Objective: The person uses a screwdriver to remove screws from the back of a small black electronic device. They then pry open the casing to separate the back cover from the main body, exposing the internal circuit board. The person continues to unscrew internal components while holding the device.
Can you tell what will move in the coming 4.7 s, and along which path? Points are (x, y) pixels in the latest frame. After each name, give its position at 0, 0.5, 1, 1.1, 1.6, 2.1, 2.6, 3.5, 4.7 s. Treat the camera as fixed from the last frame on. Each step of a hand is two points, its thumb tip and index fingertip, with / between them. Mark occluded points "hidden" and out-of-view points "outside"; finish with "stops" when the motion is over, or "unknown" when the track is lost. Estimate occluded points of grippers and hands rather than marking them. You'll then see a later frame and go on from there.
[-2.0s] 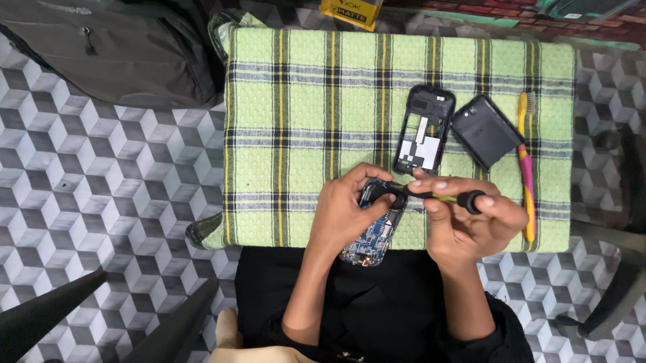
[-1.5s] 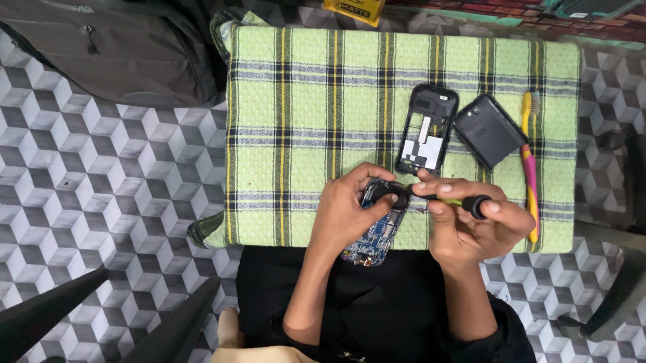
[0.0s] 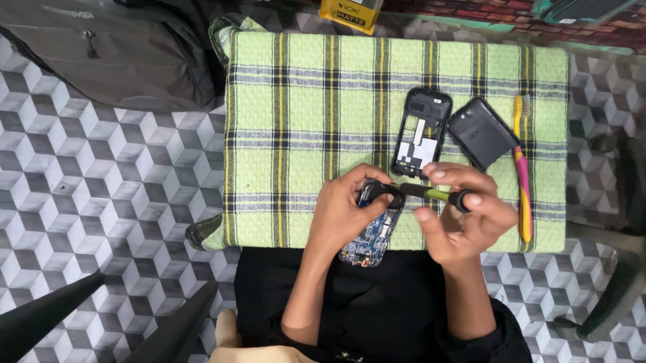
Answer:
black and green screwdriver: (432, 193) (433, 192) (495, 180) (509, 176) (521, 169) (515, 174) (543, 180) (552, 176) (456, 175)
left hand: (388, 199)/(386, 182) (389, 199)/(385, 179) (391, 195)/(391, 177) (393, 197)/(389, 184) (391, 190)/(387, 174) (392, 189)/(385, 173) (392, 190)/(384, 174) (391, 189)/(384, 175) (380, 202)/(376, 170)
right hand: (419, 202)/(468, 198) (409, 197)/(467, 189) (475, 180)/(550, 181) (486, 175)/(561, 174) (501, 168)/(564, 162) (488, 173)/(551, 149) (496, 168)/(488, 175) (475, 188)/(506, 174) (427, 178)/(453, 146)

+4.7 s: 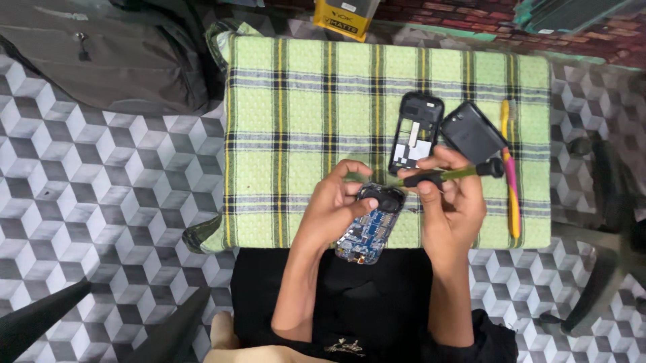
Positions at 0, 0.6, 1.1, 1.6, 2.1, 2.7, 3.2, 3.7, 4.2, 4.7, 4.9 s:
black and green screwdriver: (449, 175) (418, 198) (415, 201) (412, 203) (408, 210) (410, 202) (421, 198) (414, 200) (421, 196) stops
right hand: (422, 178)/(446, 148) (401, 200)/(458, 195) (396, 203)/(453, 198) (394, 204)/(447, 206) (388, 219)/(430, 213) (405, 215)/(444, 212) (412, 203)/(458, 203) (398, 209)/(447, 203) (411, 199)/(453, 197) (397, 208)/(453, 201) (404, 198)/(458, 189)

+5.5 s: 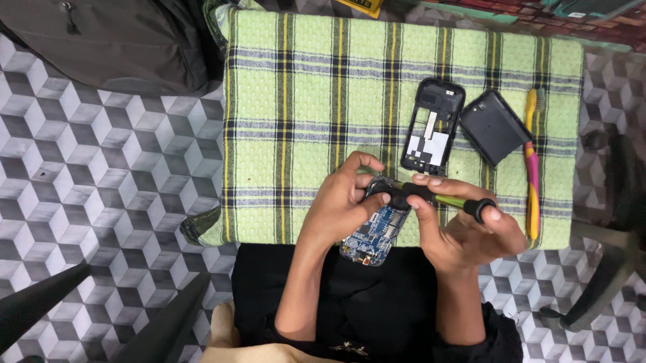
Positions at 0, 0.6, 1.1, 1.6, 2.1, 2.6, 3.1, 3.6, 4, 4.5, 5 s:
phone body with blue circuit board: (376, 224) (374, 231) (372, 232) (375, 231) hidden hidden hidden (389, 216) (377, 215) stops
black and green screwdriver: (443, 199) (414, 192) (409, 189) (417, 184) (505, 165) (540, 165) (536, 165) (546, 166) (448, 183) (412, 198) (433, 194)
left hand: (386, 199)/(380, 169) (388, 209)/(384, 169) (390, 209)/(389, 166) (390, 206)/(386, 163) (419, 181)/(413, 177) (437, 200)/(443, 185) (430, 174)/(437, 166) (389, 206)/(393, 176) (376, 210)/(372, 166) (374, 204)/(367, 164) (371, 209)/(371, 170)
right hand: (420, 196)/(485, 212) (413, 192)/(395, 157) (404, 195)/(409, 147) (417, 187)/(420, 145) (489, 147)/(520, 123) (521, 145)/(555, 125) (519, 151)/(542, 133) (532, 159)/(618, 138) (406, 210)/(429, 169) (394, 204)/(397, 175) (411, 186)/(411, 168)

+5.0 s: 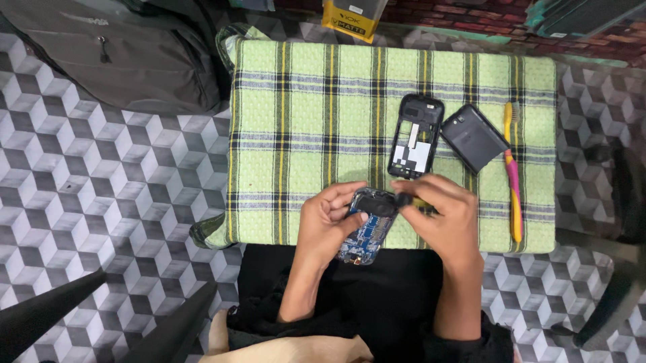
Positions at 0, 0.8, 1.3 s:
black and green screwdriver: (420, 205) (410, 191) (411, 190)
right hand: (400, 197)/(400, 181) (386, 198)/(400, 195) (389, 197)/(388, 187)

